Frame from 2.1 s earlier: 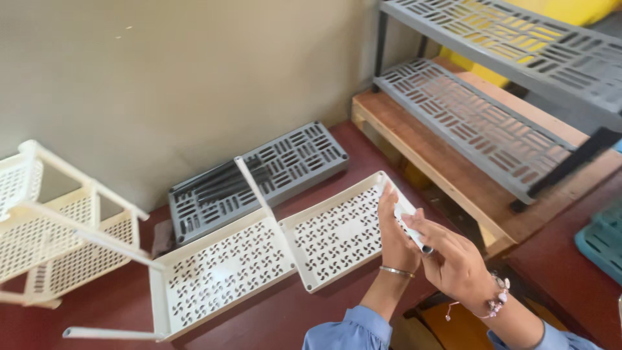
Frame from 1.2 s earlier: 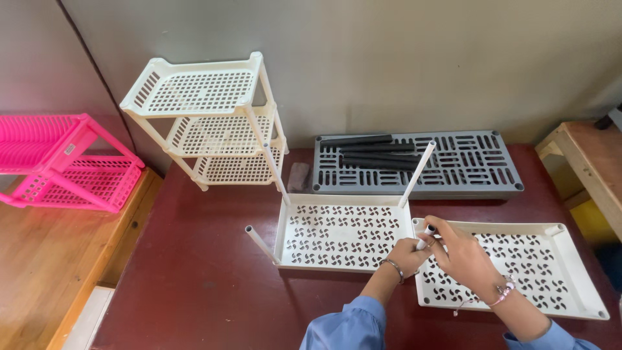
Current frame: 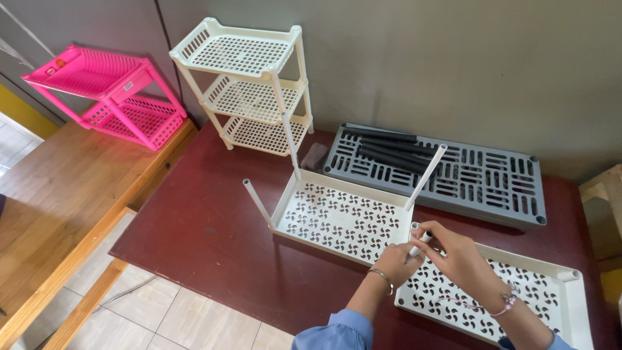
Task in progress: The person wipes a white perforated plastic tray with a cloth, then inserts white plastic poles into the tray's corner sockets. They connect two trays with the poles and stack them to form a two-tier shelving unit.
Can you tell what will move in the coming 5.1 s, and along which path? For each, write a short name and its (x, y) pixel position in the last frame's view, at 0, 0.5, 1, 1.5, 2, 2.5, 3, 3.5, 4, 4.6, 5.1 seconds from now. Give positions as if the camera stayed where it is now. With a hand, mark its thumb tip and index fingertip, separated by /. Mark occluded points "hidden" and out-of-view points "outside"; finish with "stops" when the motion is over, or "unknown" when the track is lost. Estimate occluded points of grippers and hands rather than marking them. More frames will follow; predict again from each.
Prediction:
left hand: (423, 254)/(418, 252) (430, 257)/(430, 260) (434, 260)/(430, 265) (433, 255)/(430, 257) (458, 224)/(449, 245) (461, 240)/(444, 255) (459, 238)/(445, 250) (456, 231)/(450, 250) (473, 231)/(466, 238) (476, 228)/(467, 244) (469, 224)/(455, 244)
right hand: (418, 245)/(420, 232) (418, 250)/(429, 239) (437, 252)/(421, 239) (425, 251)/(420, 233) (406, 267)/(407, 260) (397, 252)/(410, 237) (399, 249)/(407, 250) (405, 256)/(402, 243) (403, 246)/(404, 229) (405, 251)/(410, 233) (400, 251)/(412, 231)

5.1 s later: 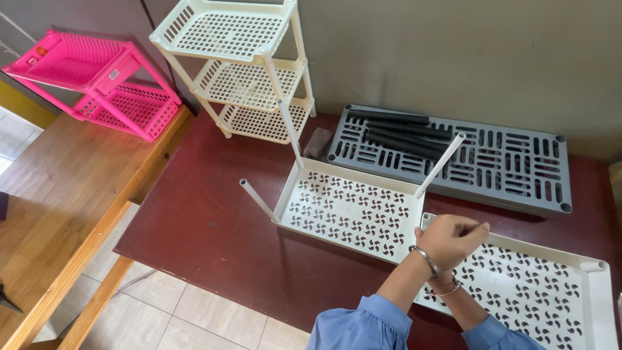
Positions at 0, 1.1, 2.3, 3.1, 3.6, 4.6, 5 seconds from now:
white perforated plastic tray: (509, 283) (509, 283) (518, 157) (388, 147) (393, 155) (379, 155) (383, 159)
left hand: (487, 227)/(470, 248) (474, 222)/(465, 244) (355, 209)/(352, 147) (246, 155)/(257, 147) (251, 159)/(263, 141) (243, 153)/(231, 134) (459, 275)/(459, 220)
right hand: (408, 247)/(422, 225) (439, 325)/(422, 299) (428, 240)/(398, 206) (465, 191)/(470, 172) (466, 198)/(471, 180) (462, 196)/(461, 189) (511, 188)/(488, 187)

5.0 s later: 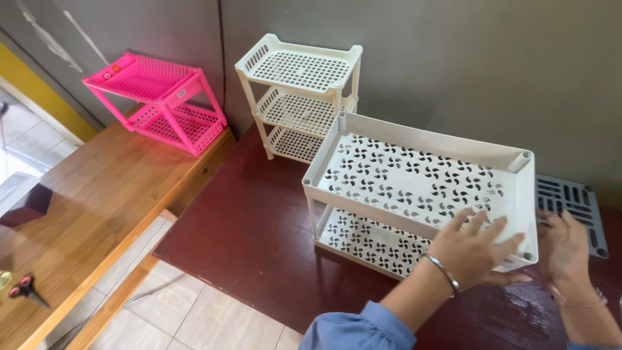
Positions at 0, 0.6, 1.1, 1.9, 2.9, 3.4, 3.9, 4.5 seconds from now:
white perforated plastic tray: (416, 187) (424, 181) (422, 181) (419, 179) (422, 178) (421, 178) (431, 186) (416, 186)
left hand: (523, 280)/(520, 231) (525, 252)/(528, 239) (515, 253)/(528, 240) (515, 256)/(528, 243) (507, 251)/(515, 240) (504, 255)/(515, 240) (543, 266)/(521, 260) (495, 217)/(472, 197)
right hand: (554, 212)/(528, 213) (512, 242)/(494, 239) (515, 247)/(486, 247) (507, 250)/(478, 246) (530, 240)/(478, 254) (518, 235)/(478, 251) (565, 148)/(540, 150) (536, 148)/(498, 155)

